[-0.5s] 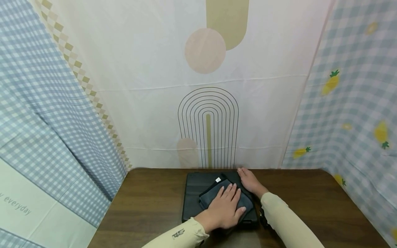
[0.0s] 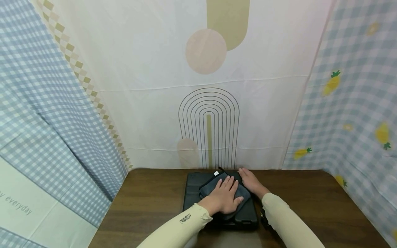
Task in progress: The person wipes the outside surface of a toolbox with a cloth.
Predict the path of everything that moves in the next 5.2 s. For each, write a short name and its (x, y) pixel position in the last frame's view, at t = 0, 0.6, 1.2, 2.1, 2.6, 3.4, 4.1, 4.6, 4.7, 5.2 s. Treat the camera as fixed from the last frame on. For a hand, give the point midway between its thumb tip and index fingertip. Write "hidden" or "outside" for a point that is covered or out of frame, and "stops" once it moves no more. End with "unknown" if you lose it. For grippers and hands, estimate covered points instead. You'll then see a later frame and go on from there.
dark blue-gray cloth with black trim: (224, 194) (220, 184) (219, 182) (203, 180) (193, 177) (193, 177) (189, 183) (184, 209) (183, 214) (181, 220)
left hand: (242, 189) (235, 176) (234, 172) (215, 170) (199, 168) (198, 168) (192, 173) (189, 192) (188, 195) (189, 202)

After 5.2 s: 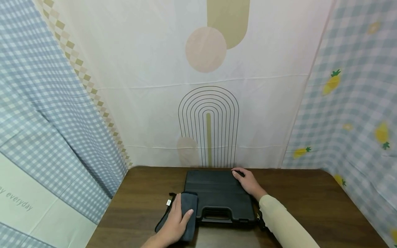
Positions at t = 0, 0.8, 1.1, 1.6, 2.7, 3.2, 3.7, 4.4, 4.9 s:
dark blue-gray cloth with black trim: (180, 218) (190, 210) (207, 210) (214, 209) (222, 206) (206, 199) (192, 191) (180, 188) (151, 191)
left hand: (188, 200) (211, 214) (227, 215) (236, 215) (244, 208) (226, 188) (201, 176) (186, 173) (157, 175)
right hand: (233, 170) (233, 170) (234, 171) (233, 170) (234, 170) (233, 170) (233, 170) (237, 168) (253, 166)

